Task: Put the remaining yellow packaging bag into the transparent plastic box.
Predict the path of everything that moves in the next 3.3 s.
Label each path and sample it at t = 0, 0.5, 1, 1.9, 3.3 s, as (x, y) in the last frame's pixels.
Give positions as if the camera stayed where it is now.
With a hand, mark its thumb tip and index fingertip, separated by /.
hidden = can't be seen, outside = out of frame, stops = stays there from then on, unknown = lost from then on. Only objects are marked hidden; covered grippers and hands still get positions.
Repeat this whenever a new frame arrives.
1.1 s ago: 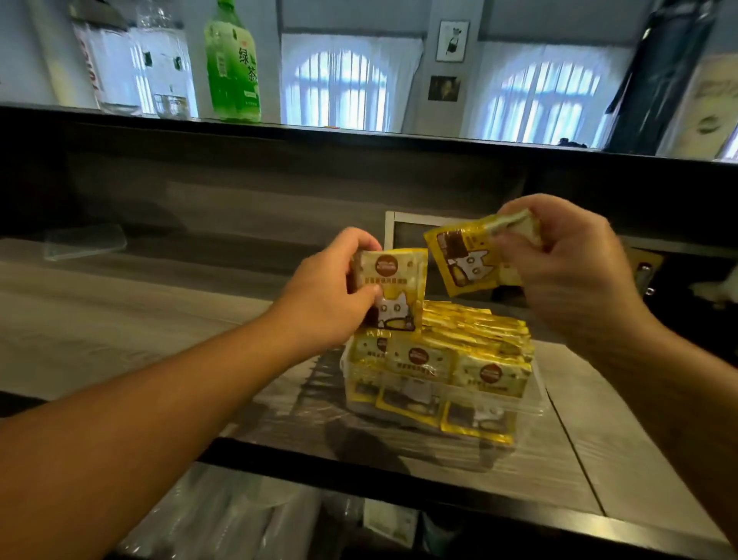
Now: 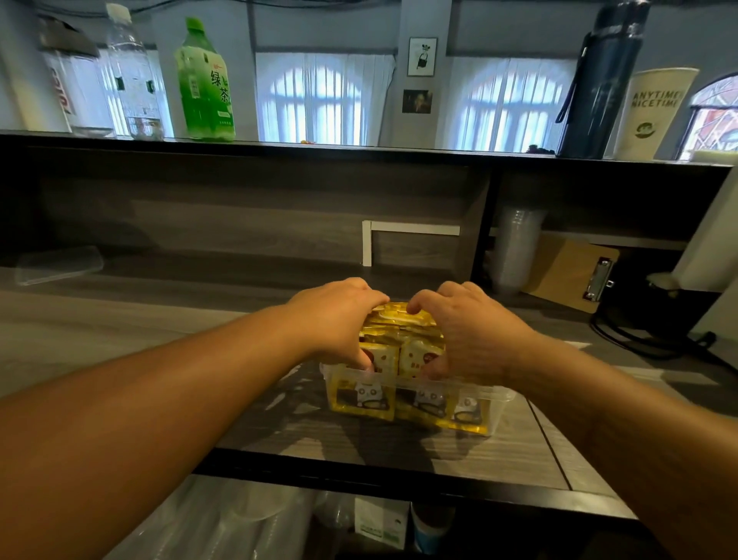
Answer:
transparent plastic box of yellow packets: (413, 383) (413, 383) (413, 383) (413, 383) (397, 385)
left hand: (376, 371)/(393, 296) (385, 387)/(411, 294) (410, 348)/(419, 329) (411, 356)/(405, 361) (327, 396)/(341, 371)
right hand: (415, 371)/(402, 303) (428, 390)/(409, 296) (428, 345)/(417, 330) (435, 337)/(431, 337) (465, 401)/(484, 367)

